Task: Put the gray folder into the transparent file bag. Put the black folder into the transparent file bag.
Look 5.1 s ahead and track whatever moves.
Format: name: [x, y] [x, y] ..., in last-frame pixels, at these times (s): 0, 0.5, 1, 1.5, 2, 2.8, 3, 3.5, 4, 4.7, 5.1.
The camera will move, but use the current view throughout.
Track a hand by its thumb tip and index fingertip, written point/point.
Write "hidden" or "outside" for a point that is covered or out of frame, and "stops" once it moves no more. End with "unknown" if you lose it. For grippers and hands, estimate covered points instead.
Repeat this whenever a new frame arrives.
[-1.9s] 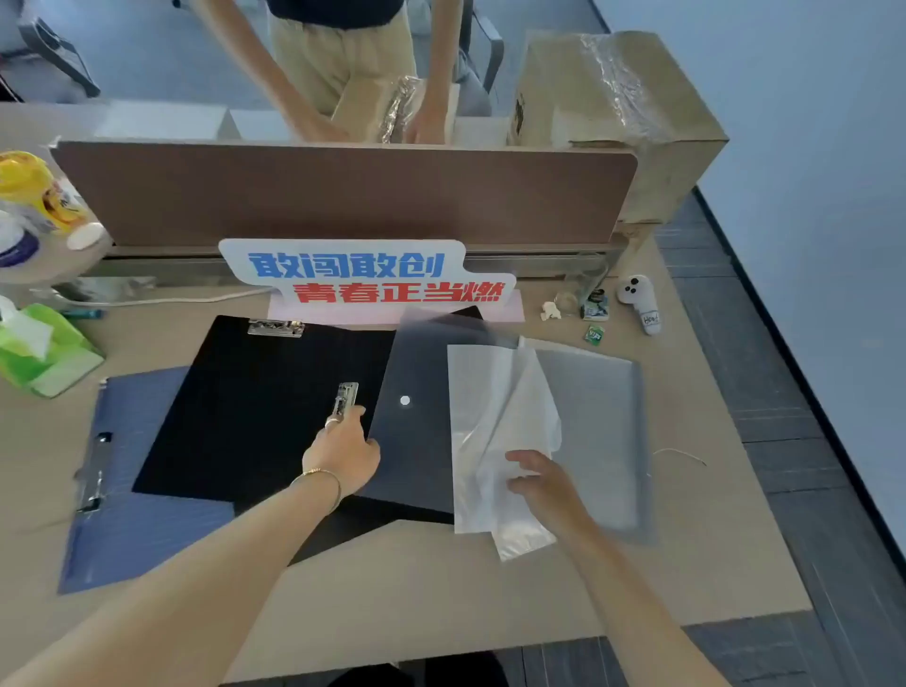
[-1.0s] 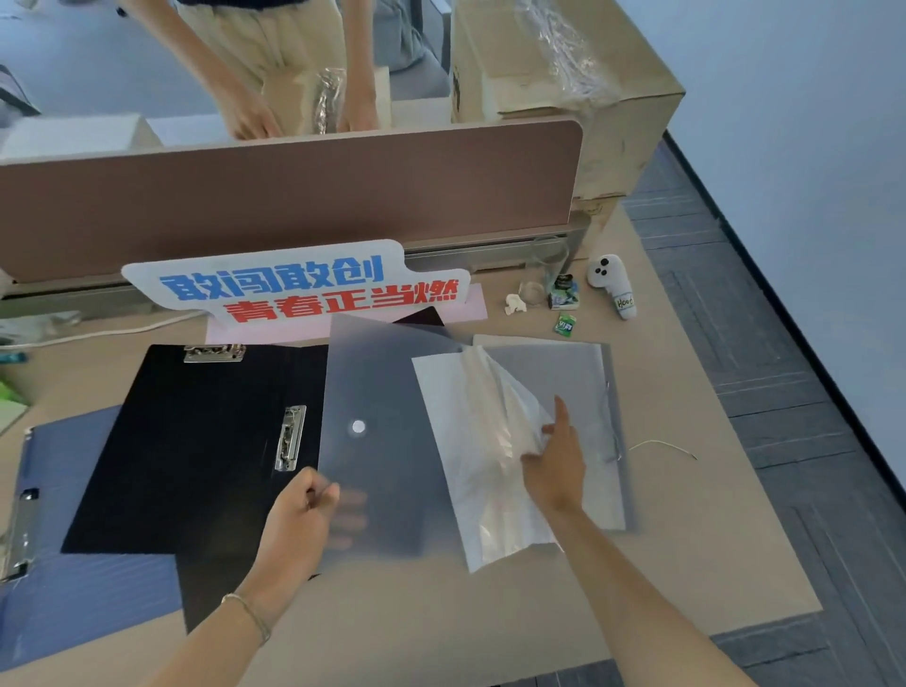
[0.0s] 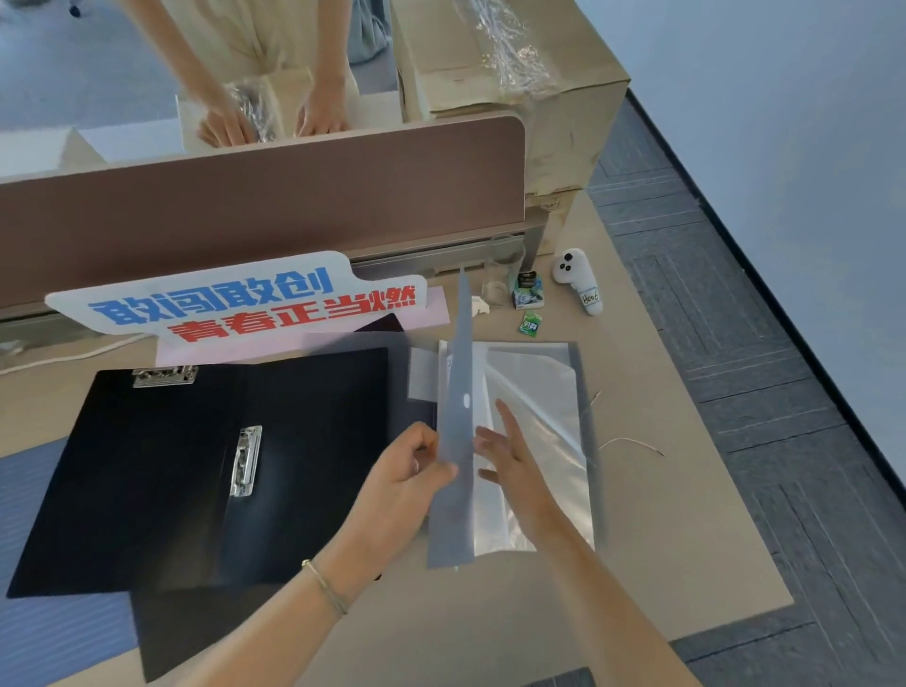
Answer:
gray translucent folder: [495, 446] [461, 453] [503, 452] [517, 462] [545, 467] [601, 424] [591, 397] stops
black clip folder: [212, 475] [212, 475] [212, 475] [212, 475] [212, 475] [212, 475] [212, 475] [194, 476] [176, 466] [138, 425] [177, 441]
left hand: [457, 460]/[451, 465] [346, 471]/[371, 444] [494, 470]/[494, 444] [478, 453]/[464, 437] [499, 451]/[488, 435] [496, 430]/[499, 406] [439, 466]/[438, 440] [364, 509]/[342, 467] [266, 474]/[249, 445] [22, 486]/outside [112, 496]/[107, 464]
right hand: [474, 433]/[494, 404] [526, 428]/[548, 389] [595, 437]/[590, 418] [597, 445]/[601, 427] [626, 445]/[625, 419] [628, 419]/[638, 385] [543, 442]/[536, 399] [443, 495]/[462, 438] [439, 486]/[446, 440] [208, 490]/[199, 428] [141, 483]/[170, 429]

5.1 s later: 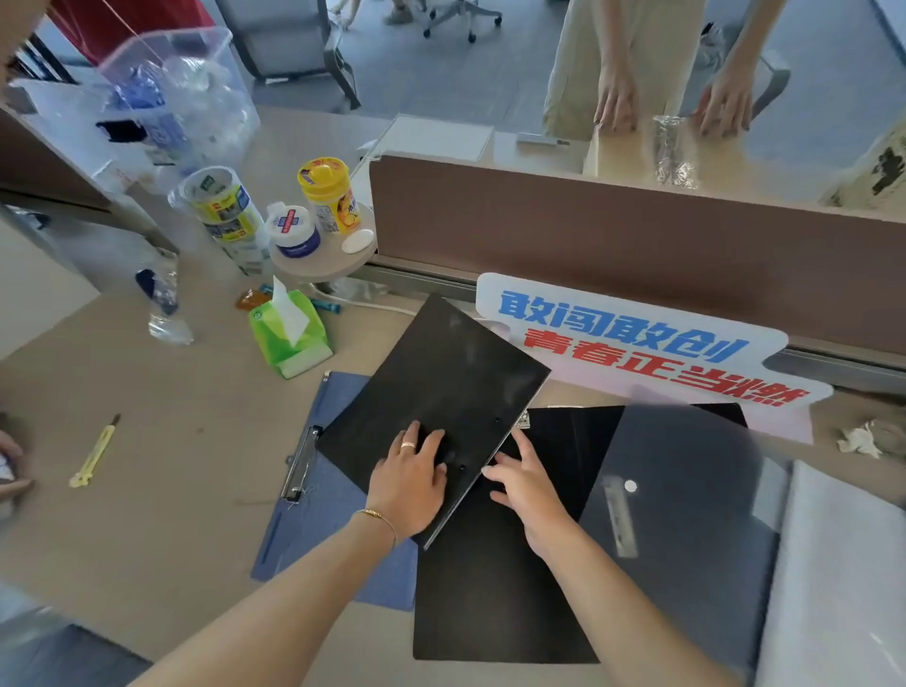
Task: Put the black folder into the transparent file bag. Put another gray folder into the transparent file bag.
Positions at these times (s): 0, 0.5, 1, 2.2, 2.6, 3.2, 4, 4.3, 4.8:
black clip folder: [436, 414] [424, 405] [348, 405] outside outside outside outside stops
gray translucent folder: [772, 552] [772, 552] [772, 552] [772, 552] [772, 552] [772, 552] [772, 552] [772, 552] [746, 564]
left hand: [443, 461]/[439, 427] [429, 477]/[432, 423] [302, 460]/[298, 416] [808, 607]/[803, 556] outside outside outside [756, 586]/[735, 539] [616, 530]/[584, 499]
right hand: [483, 468]/[506, 424] [481, 454]/[476, 421] [485, 442]/[479, 417] outside outside outside outside outside [787, 639]/[770, 578]

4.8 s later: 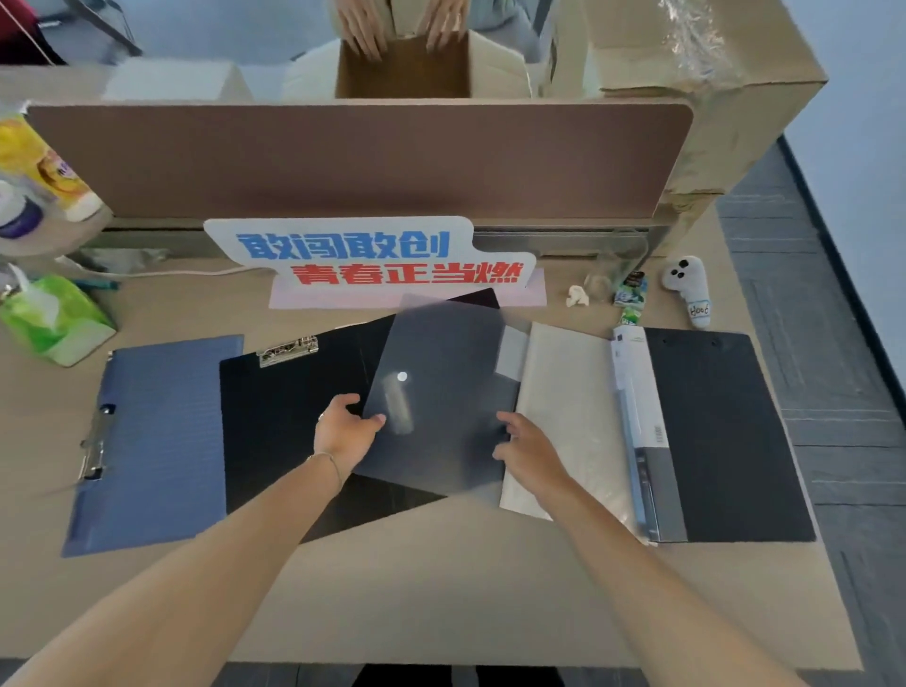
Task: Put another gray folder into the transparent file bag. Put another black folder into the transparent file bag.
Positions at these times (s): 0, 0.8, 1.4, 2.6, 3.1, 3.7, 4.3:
gray translucent folder: [507, 414] [478, 428] [519, 434] [626, 413] [688, 441] [676, 439] [668, 423]
left hand: [381, 415]/[362, 399] [439, 454]/[434, 441] [457, 440]/[442, 423] [550, 392]/[554, 353] [644, 421]/[624, 399] [652, 413]/[634, 394] [608, 374]/[574, 361]
right hand: [500, 453]/[499, 416] [435, 366]/[422, 366] [573, 428]/[585, 394] [727, 406]/[717, 384] [776, 448]/[774, 444] [744, 431]/[755, 406] [687, 395]/[699, 354]

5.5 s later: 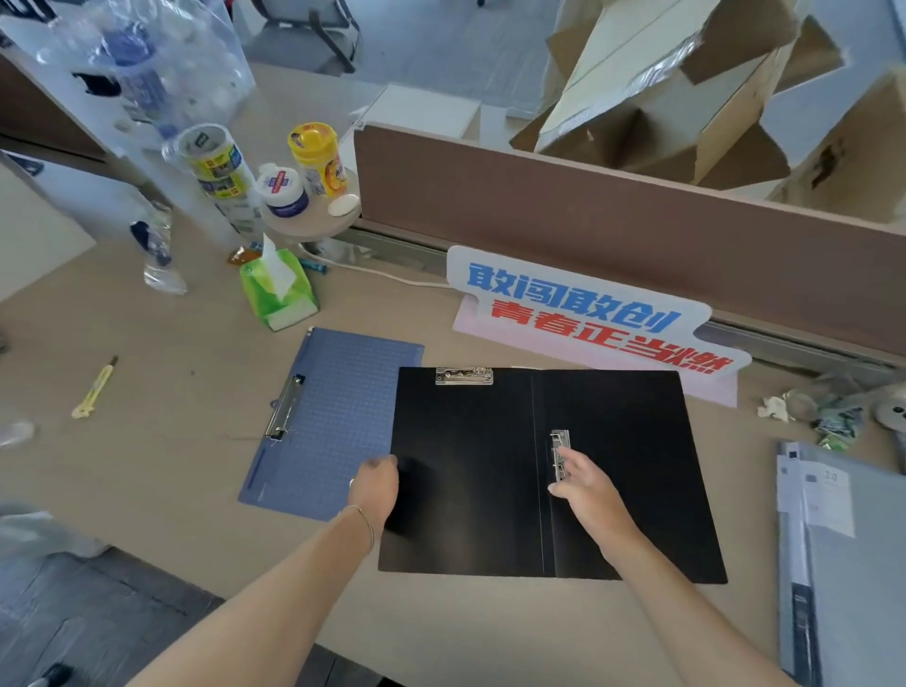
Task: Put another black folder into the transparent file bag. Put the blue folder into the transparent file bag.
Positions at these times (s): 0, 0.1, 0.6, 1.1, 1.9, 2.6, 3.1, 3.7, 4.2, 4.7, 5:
black clip folder: [542, 473] [542, 475] [490, 477] [541, 504] [543, 516] [791, 594] [784, 590] [773, 581] [853, 517] stops
left hand: [387, 461]/[399, 470] [385, 457]/[391, 467] [391, 396]/[421, 418] [501, 460]/[507, 467] [570, 469]/[562, 452] [825, 567]/[843, 554] [864, 560]/[856, 548] [859, 525]/[808, 497] [709, 464]/[682, 428] [423, 411]/[406, 379] [302, 415]/[296, 392]
right hand: [552, 491]/[556, 449] [550, 491]/[555, 448] [514, 505]/[505, 466] [686, 530]/[665, 506] [654, 547]/[653, 539] outside outside outside [805, 509]/[821, 459] [517, 440]/[527, 387] [411, 439]/[427, 394]

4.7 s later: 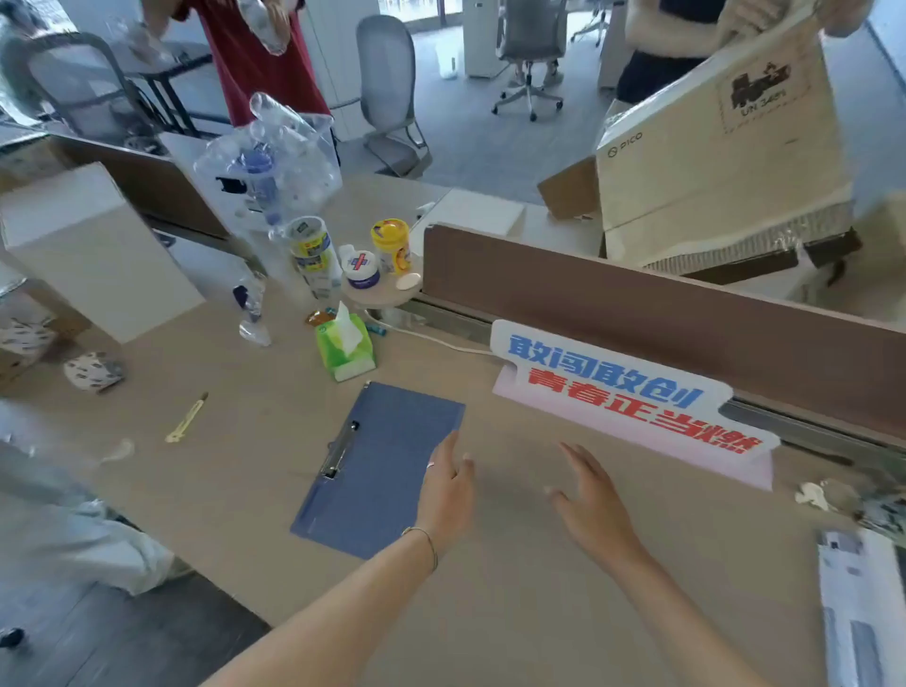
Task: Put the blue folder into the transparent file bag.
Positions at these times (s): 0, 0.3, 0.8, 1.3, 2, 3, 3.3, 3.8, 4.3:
blue clipboard folder: [382, 470] [382, 470] [389, 468] [384, 477] [440, 486] outside outside outside outside
left hand: [466, 456]/[453, 429] [361, 453]/[356, 433] [321, 465]/[327, 454] [331, 456]/[329, 470] [377, 456]/[378, 471] [787, 647]/[807, 666] [894, 683]/outside outside outside/[863, 615]
right hand: [549, 493]/[559, 446] [452, 485]/[468, 447] [407, 483]/[432, 462] [399, 493]/[422, 471] [504, 483]/[509, 459] outside outside outside outside

